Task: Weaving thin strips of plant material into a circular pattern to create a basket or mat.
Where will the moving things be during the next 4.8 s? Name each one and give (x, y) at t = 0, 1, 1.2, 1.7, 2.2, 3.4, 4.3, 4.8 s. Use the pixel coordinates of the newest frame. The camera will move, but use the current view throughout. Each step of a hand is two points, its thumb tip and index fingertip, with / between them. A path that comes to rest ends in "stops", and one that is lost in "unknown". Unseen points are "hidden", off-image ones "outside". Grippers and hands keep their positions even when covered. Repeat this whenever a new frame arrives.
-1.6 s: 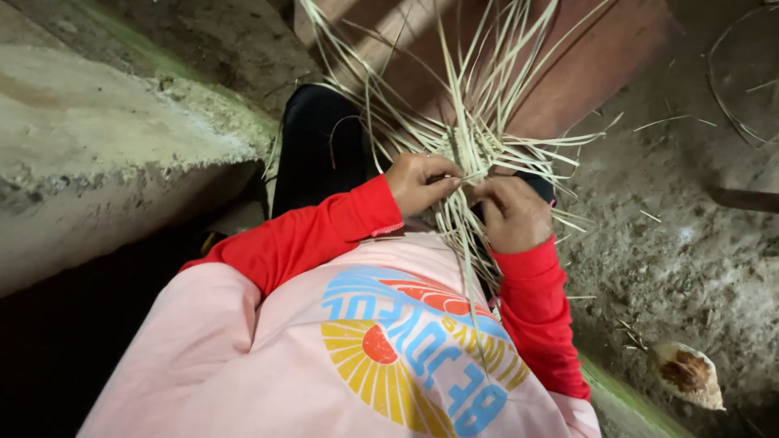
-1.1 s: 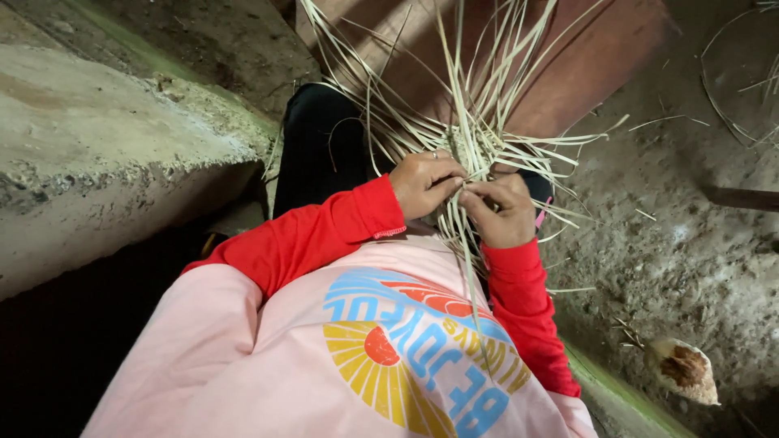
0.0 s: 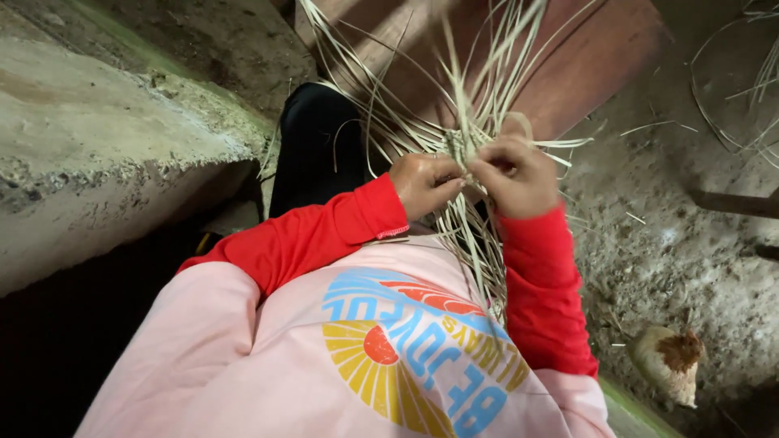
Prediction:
right hand: (464, 170)/(473, 164) (473, 182)/(477, 181) (469, 177)/(471, 173) (464, 173)/(474, 162) (462, 198)/(472, 203) (472, 155)/(471, 156) (469, 200)/(473, 192) (462, 201)/(473, 192)

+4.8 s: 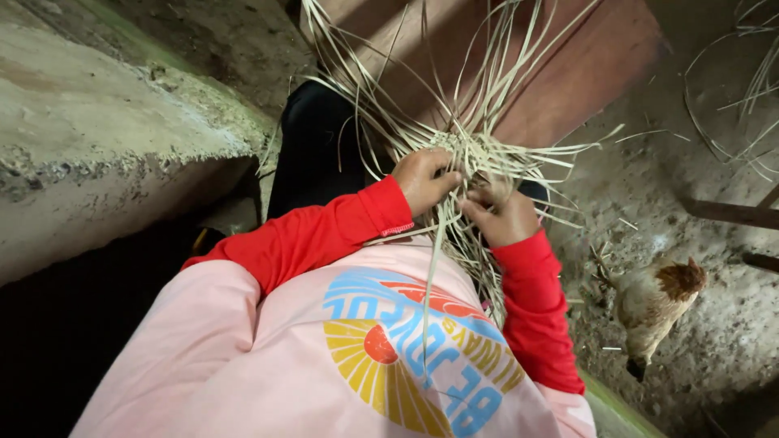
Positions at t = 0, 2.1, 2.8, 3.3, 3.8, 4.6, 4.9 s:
woven straw piece with loose strips: (470, 151) (464, 138) (462, 135) (451, 145) (455, 149) (458, 142) (451, 139)
left hand: (462, 178)/(450, 178) (478, 159)/(470, 148) (458, 143)/(454, 156) (441, 178)/(441, 173) (348, 142)/(354, 135) (444, 172)/(443, 172) (446, 176)/(448, 175)
right hand: (459, 204)/(470, 196) (483, 190)/(457, 205) (467, 164)/(477, 120) (467, 179)/(471, 140) (482, 172)/(490, 136) (470, 171)/(490, 141) (448, 168)/(453, 153)

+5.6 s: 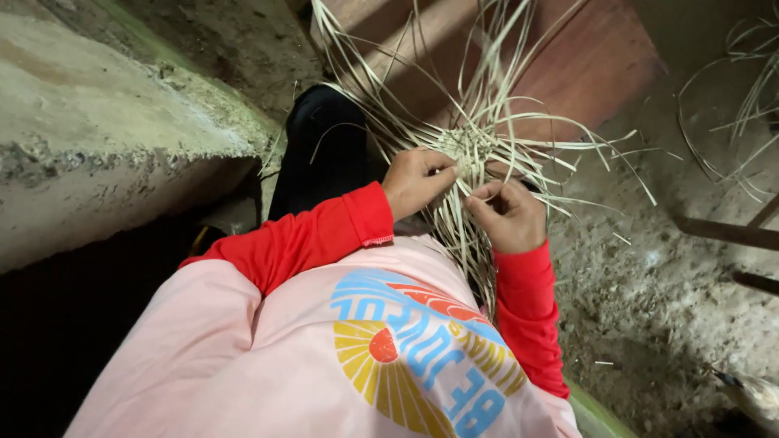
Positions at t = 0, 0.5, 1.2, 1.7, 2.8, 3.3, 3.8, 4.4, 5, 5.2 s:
woven straw piece with loose strips: (469, 148) (465, 156) (459, 154) (469, 151) (479, 167) (497, 150) (490, 134) (499, 149) (509, 147) (509, 150)
left hand: (453, 175)/(455, 173) (447, 151)/(452, 159) (428, 83)/(441, 103) (484, 169)/(462, 162) (493, 138)/(489, 162) (528, 141)/(521, 144) (506, 104)/(505, 121) (503, 134)/(497, 152) (518, 146)/(501, 162) (519, 150)/(505, 163)
right hand: (466, 206)/(474, 197) (438, 208)/(439, 203) (440, 213)/(437, 211) (437, 216)/(437, 211) (436, 216)/(472, 219) (457, 219)/(497, 191) (530, 255)/(545, 226) (494, 182)/(502, 170) (501, 193)/(514, 170) (482, 222)/(513, 184)

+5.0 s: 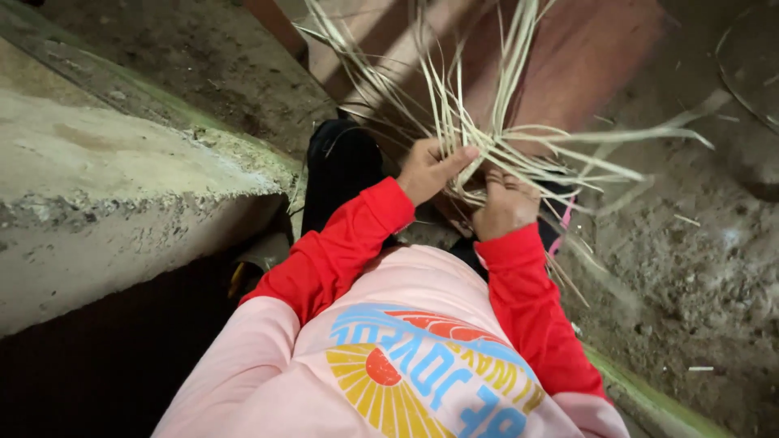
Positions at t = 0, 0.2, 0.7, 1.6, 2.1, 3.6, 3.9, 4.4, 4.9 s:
woven straw piece with loose strips: (472, 152) (472, 155) (483, 165) (484, 163) (476, 158) (447, 173) stops
left hand: (472, 151)/(461, 170) (475, 155)/(466, 170) (485, 168)/(477, 174) (485, 184)/(491, 160) (481, 164)/(475, 128) (332, 58)/(320, 45) (468, 155)/(472, 164) (350, 123)/(355, 111) (432, 191)/(430, 189)
right hand: (483, 196)/(488, 172) (468, 229)/(490, 186) (507, 177)/(504, 168) (490, 165)/(496, 167) (476, 174)/(462, 166) (480, 169)/(481, 168) (478, 170)/(476, 165) (479, 174)/(479, 168) (462, 184)/(463, 172)

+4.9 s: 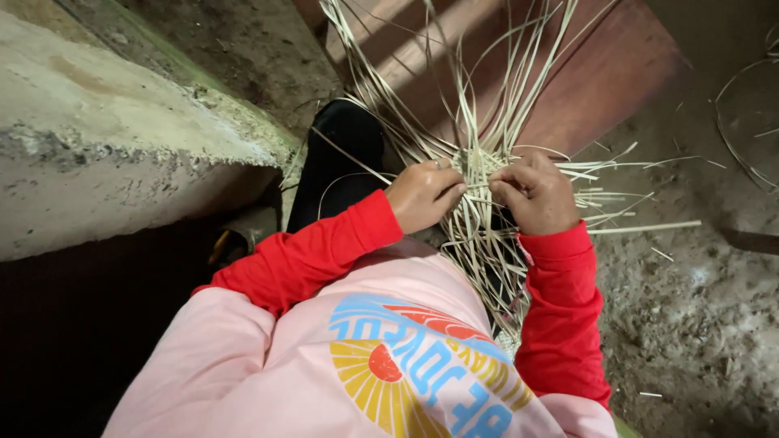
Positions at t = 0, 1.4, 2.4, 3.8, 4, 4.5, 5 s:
left hand: (463, 189)/(459, 187) (465, 212)/(474, 206) (468, 204)/(471, 198) (466, 214)/(471, 206) (468, 213)/(468, 210) (469, 217)/(466, 215) (473, 215)/(477, 208)
right hand: (490, 187)/(495, 176) (478, 221)/(478, 236) (525, 229)/(528, 201) (490, 209)/(494, 190) (477, 225)/(483, 219) (471, 206)/(479, 197) (478, 237)/(480, 233)

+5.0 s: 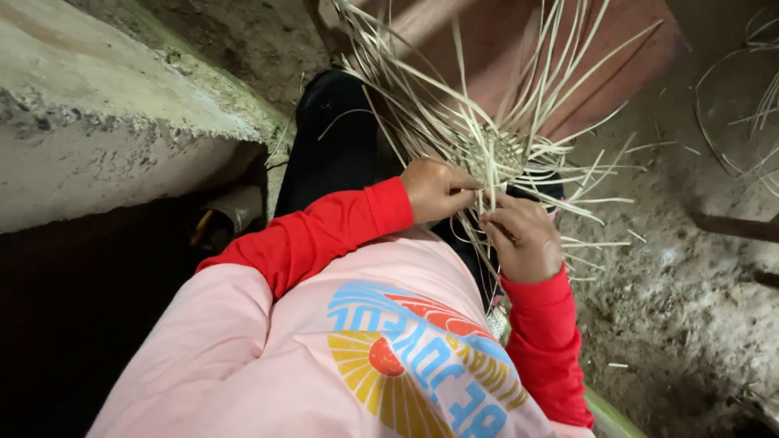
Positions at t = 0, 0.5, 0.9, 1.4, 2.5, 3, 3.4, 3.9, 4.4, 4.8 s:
left hand: (473, 197)/(477, 190) (478, 188)/(473, 191) (476, 185)/(480, 182) (473, 183)/(474, 175) (477, 174)/(482, 166) (477, 177)/(476, 173) (475, 181)/(473, 177) (474, 181)/(475, 175) (475, 175)/(478, 174) (477, 182)/(476, 177)
right hand: (479, 220)/(481, 215) (502, 201)/(509, 195) (486, 194)/(490, 190) (491, 174)/(495, 170) (493, 190)/(494, 189) (486, 184)/(493, 178) (478, 169)/(491, 166) (485, 216)/(495, 209) (481, 200)/(491, 196) (505, 186)/(520, 180)

